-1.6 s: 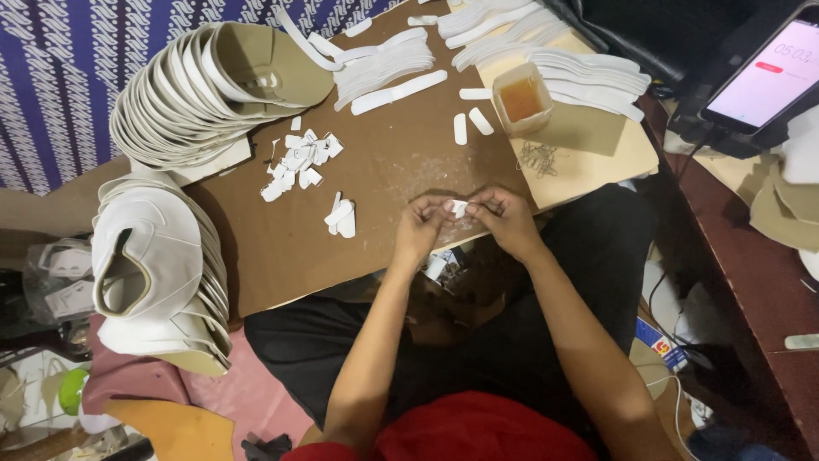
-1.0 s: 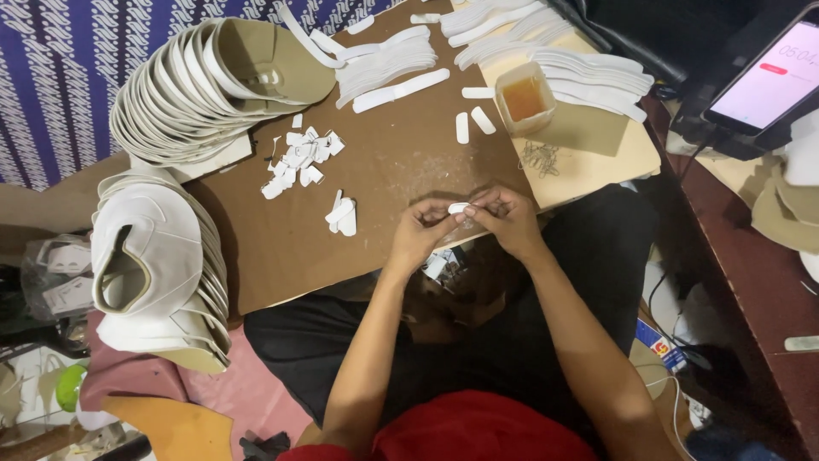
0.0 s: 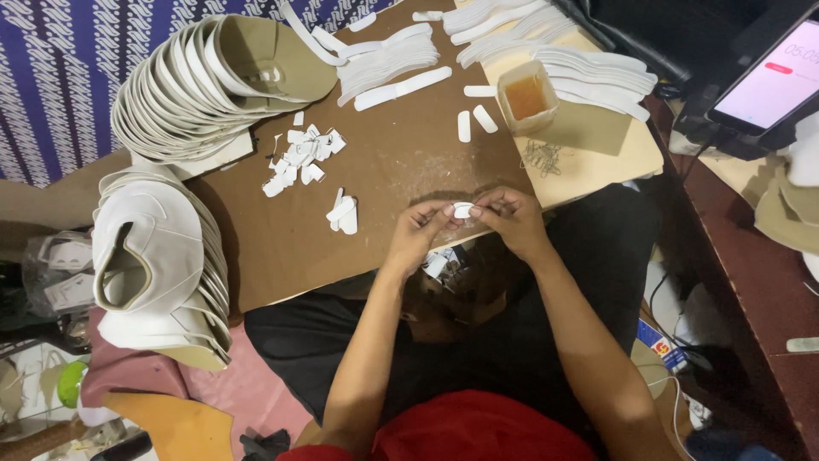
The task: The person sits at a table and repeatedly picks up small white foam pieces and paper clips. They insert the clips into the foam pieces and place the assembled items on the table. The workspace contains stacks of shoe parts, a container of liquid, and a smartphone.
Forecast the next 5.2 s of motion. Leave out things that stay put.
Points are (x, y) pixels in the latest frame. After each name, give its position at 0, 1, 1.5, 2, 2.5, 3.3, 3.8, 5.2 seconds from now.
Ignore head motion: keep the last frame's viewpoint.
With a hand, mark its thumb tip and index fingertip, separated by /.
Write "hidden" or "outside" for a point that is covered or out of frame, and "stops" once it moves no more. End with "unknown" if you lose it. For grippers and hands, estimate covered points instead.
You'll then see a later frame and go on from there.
left hand: (452, 209)/(458, 203) (460, 217)/(456, 210) (450, 214)/(454, 214) (468, 217)/(465, 210) (455, 215)/(453, 217) (452, 211)/(451, 217) (455, 215)/(452, 219) (463, 224)/(460, 221)

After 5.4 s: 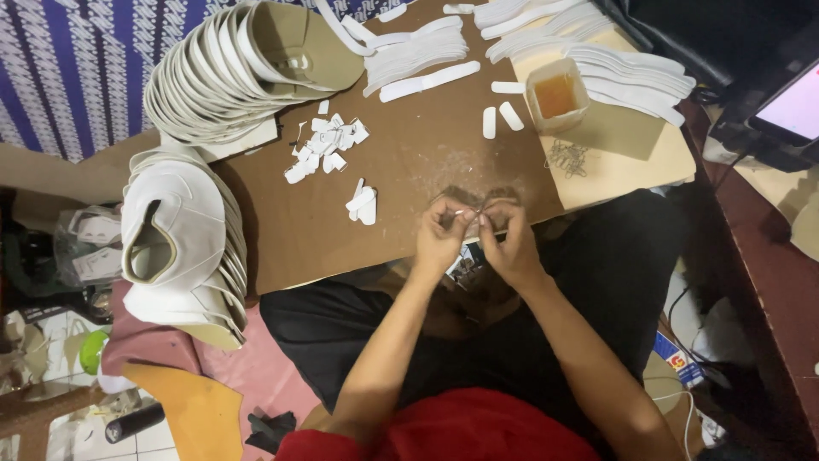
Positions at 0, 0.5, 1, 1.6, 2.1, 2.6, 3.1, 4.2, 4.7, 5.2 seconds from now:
small white foam tab: (463, 213) (466, 207) (473, 208) (478, 206) (477, 209) (474, 209) (463, 211) (459, 212) (318, 141) hidden
left hand: (474, 216)/(474, 216) (479, 208)/(477, 214) (481, 216)/(474, 213) (469, 212)/(469, 210) (468, 214)/(468, 214) (466, 213)/(467, 214) (468, 213)/(467, 214) (449, 219)/(448, 212) (327, 145)/(321, 152) (473, 118)/(474, 108)
right hand: (480, 218)/(489, 213) (484, 213)/(493, 200) (486, 212)/(491, 196) (490, 209)/(495, 184) (484, 211)/(488, 189) (486, 214)/(494, 189) (474, 222)/(477, 207) (473, 220)/(476, 205) (470, 206)/(467, 193) (478, 194)/(477, 186)

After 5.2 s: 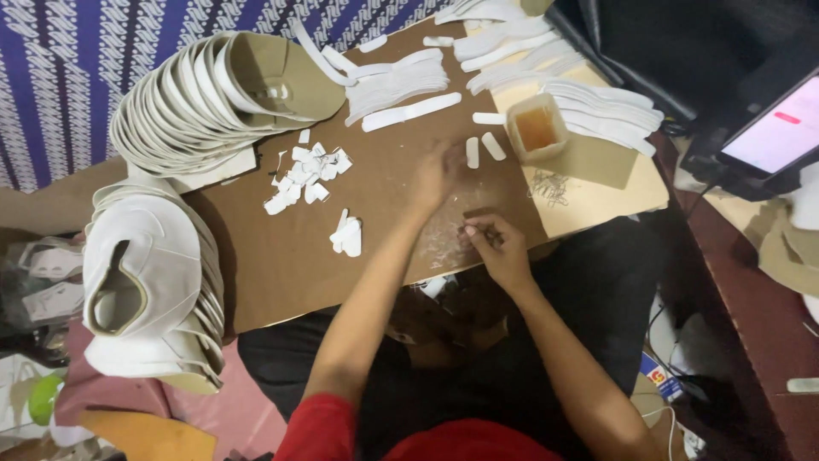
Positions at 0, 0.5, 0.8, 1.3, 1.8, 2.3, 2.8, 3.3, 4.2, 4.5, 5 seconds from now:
small white foam tab: (472, 152) (484, 186) (507, 216) (540, 216) (550, 215) (510, 221) (506, 223) (497, 228) (480, 238) (479, 237) (472, 240)
left hand: (456, 157)/(457, 146) (490, 182)/(471, 178) (504, 211)/(500, 215) (525, 194)/(516, 193) (514, 190)/(509, 191) (487, 223)/(488, 212) (486, 231)/(486, 215) (482, 232)/(478, 225) (477, 241)/(468, 229) (472, 241)/(468, 232) (467, 240)/(458, 231)
right hand: (464, 231)/(462, 223) (494, 212)/(511, 188) (511, 212)/(515, 210) (542, 216)/(553, 210) (557, 207)/(552, 200) (499, 221)/(504, 213) (493, 224)/(498, 216) (490, 233)/(491, 223) (477, 253)/(473, 235) (471, 251)/(476, 227) (474, 255)/(474, 234)

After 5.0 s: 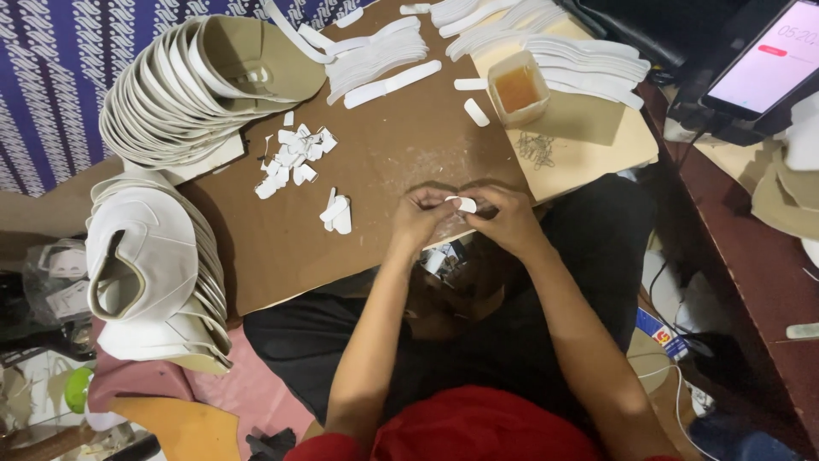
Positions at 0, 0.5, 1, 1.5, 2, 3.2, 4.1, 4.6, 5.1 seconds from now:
small white foam tab: (463, 204) (457, 199) (457, 203) (459, 203) (460, 208) (457, 211) (444, 212) stops
left hand: (459, 204)/(450, 197) (463, 204)/(446, 191) (458, 209)/(449, 201) (454, 210)/(448, 202) (453, 218)/(448, 208) (453, 219)/(448, 214) (456, 211)/(456, 212) (447, 207)/(448, 212) (454, 220)/(446, 218)
right hand: (462, 217)/(460, 195) (469, 215)/(463, 194) (463, 214)/(460, 196) (468, 204)/(466, 200) (461, 213)/(470, 212) (462, 213)/(470, 212) (456, 214)/(458, 214) (453, 213)/(458, 196) (457, 210)/(454, 195)

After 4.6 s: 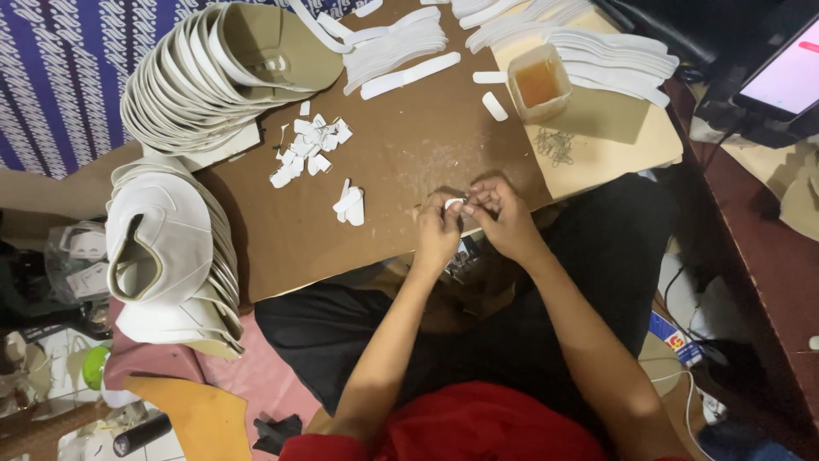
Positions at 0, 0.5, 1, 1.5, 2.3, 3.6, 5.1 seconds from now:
left hand: (459, 202)/(460, 207) (466, 215)/(459, 213) (470, 202)/(462, 206) (461, 200)/(459, 202) (459, 199)/(454, 200) (425, 185)/(452, 196) (323, 127)/(311, 121)
right hand: (465, 208)/(471, 191) (470, 205)/(467, 190) (470, 201)/(466, 199) (468, 200)/(472, 183) (465, 208)/(472, 187) (475, 195)/(474, 201) (467, 187)/(467, 180)

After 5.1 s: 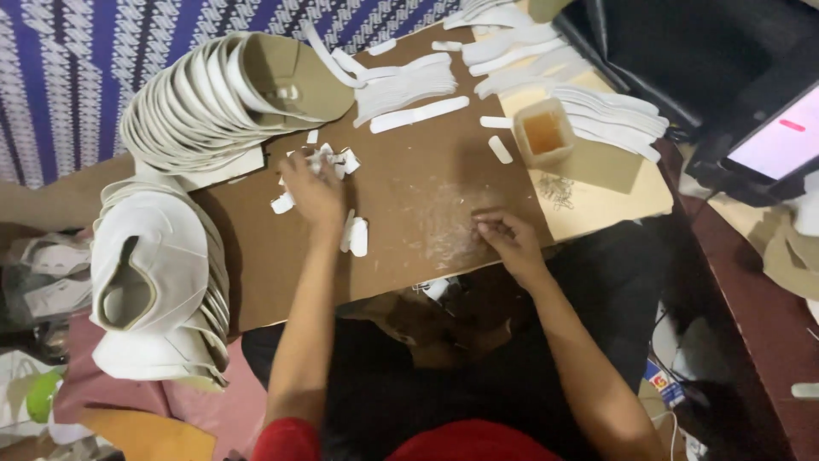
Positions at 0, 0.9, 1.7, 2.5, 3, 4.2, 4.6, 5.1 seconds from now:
small white foam tab: (500, 150) (512, 191) (587, 195) (518, 214) (497, 229) (493, 240) (486, 245) (476, 243)
left hand: (325, 159)/(313, 153) (507, 197)/(502, 200) (532, 185)/(530, 182) (485, 206)/(484, 198) (479, 227)/(475, 217) (473, 235)/(467, 225) (466, 239)/(465, 230) (465, 246)/(462, 237)
right hand: (470, 227)/(469, 218) (504, 204)/(514, 195) (589, 196)/(583, 199) (516, 212)/(518, 203) (497, 226)/(496, 217) (469, 257)/(478, 224) (478, 256)/(480, 237) (486, 246)/(475, 234)

